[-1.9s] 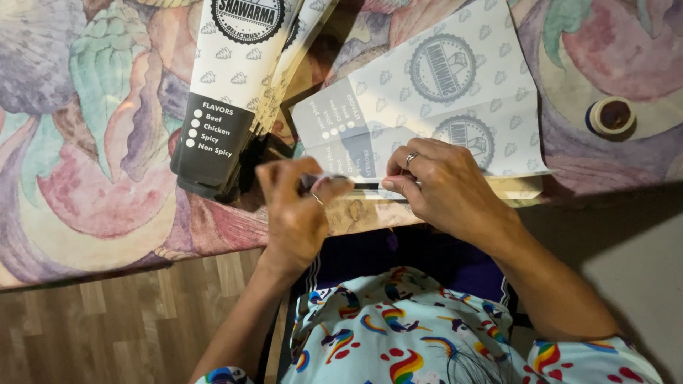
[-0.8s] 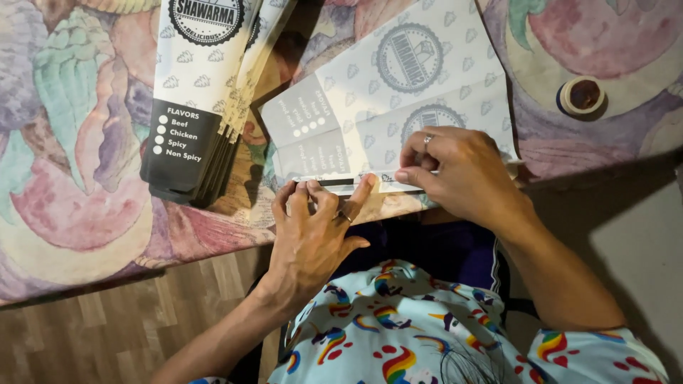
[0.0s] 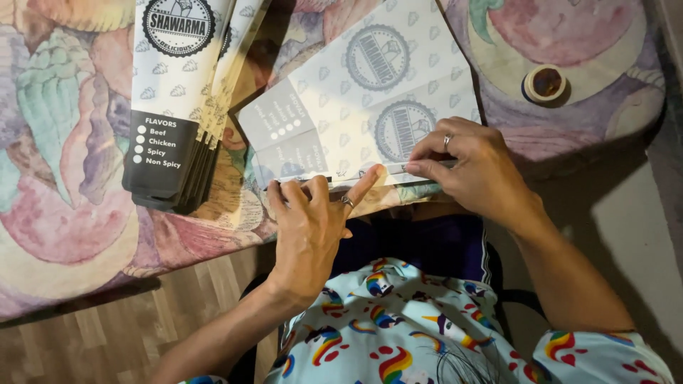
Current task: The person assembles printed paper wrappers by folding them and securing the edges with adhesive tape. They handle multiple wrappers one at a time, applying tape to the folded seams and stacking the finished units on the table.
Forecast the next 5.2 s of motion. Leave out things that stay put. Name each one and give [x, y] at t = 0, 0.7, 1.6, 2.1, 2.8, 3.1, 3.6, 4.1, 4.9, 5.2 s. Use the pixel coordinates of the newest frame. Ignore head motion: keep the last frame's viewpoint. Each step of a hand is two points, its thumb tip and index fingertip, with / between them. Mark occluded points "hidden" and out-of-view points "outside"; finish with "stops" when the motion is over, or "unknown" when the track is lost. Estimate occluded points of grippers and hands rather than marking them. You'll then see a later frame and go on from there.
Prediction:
small roll of adhesive tape: [545, 84] [545, 84] [545, 84] [550, 81] [478, 160] [448, 165] [487, 153] [447, 164] [312, 178] [357, 179]
printed shawarma paper wrapper: [368, 107] [370, 109] [369, 105] [368, 107] [358, 108] [354, 107] [357, 107] [356, 110] [352, 115] [356, 110]
left hand: [349, 228]/[378, 172] [311, 191]/[388, 170] [302, 191]/[386, 167] [335, 189]/[392, 167] [304, 197]/[385, 166] [311, 198]/[381, 164] [307, 196]/[384, 166] [305, 197]/[336, 177] [343, 205]/[318, 169] [347, 216]/[317, 165]
right hand: [406, 167]/[413, 163] [435, 163]/[447, 157] [449, 151]/[473, 141] [522, 92]/[547, 82] [459, 177]/[464, 153] [432, 179]/[434, 157] [469, 168]/[482, 155] [435, 179]/[440, 168] [310, 189]/[295, 155] [354, 194]/[349, 136]

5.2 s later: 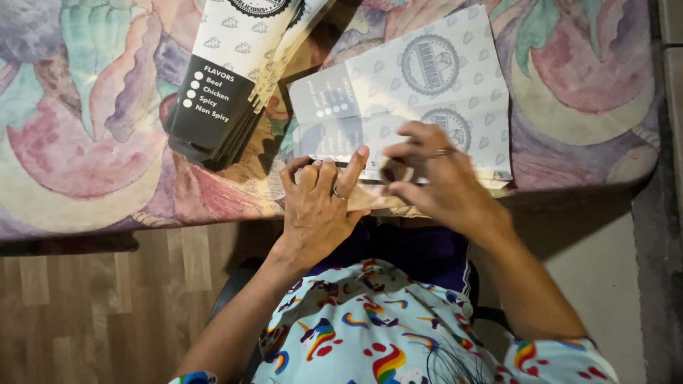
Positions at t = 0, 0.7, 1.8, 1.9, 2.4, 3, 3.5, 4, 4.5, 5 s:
small roll of adhesive tape: [395, 171] [380, 171] [375, 162] [374, 162] [323, 158] [261, 154] stops
printed shawarma paper wrapper: [408, 107] [410, 109] [410, 106] [408, 108] [409, 107] [408, 109] [409, 110] [409, 105] [405, 100] [403, 93]
left hand: [367, 207]/[363, 149] [385, 194]/[382, 177] [354, 168]/[344, 149] [390, 173]/[383, 157] [284, 161]/[282, 140] [332, 161]/[330, 167] [328, 150]/[327, 157] [381, 199]/[371, 174] [382, 201]/[370, 173] [383, 185]/[362, 143]
right hand: [386, 185]/[398, 129] [399, 182]/[399, 168] [402, 176]/[400, 167] [402, 176]/[400, 168] [403, 178]/[400, 165] [411, 171]/[405, 172] [401, 170]/[407, 168] [405, 158]/[408, 162] [391, 158]/[398, 172] [389, 155]/[400, 165]

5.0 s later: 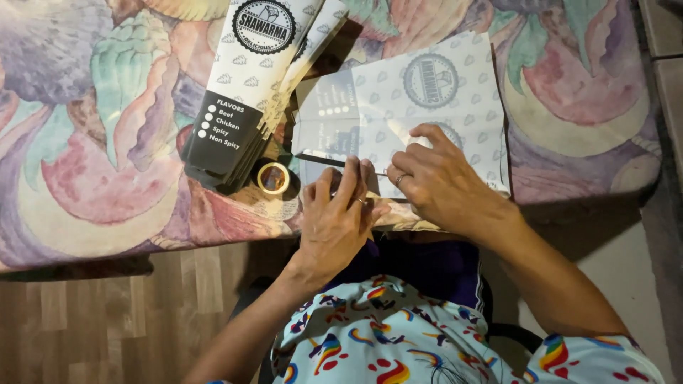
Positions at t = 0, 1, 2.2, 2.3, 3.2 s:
printed shawarma paper wrapper: [403, 115] [394, 134] [403, 149] stops
left hand: [389, 202]/[366, 163] [389, 209]/[366, 164] [347, 161]/[347, 164] stops
right hand: [393, 173]/[404, 182] [400, 89]/[402, 85] [408, 173]/[408, 178] [435, 180]/[431, 184] [466, 190]/[469, 185]

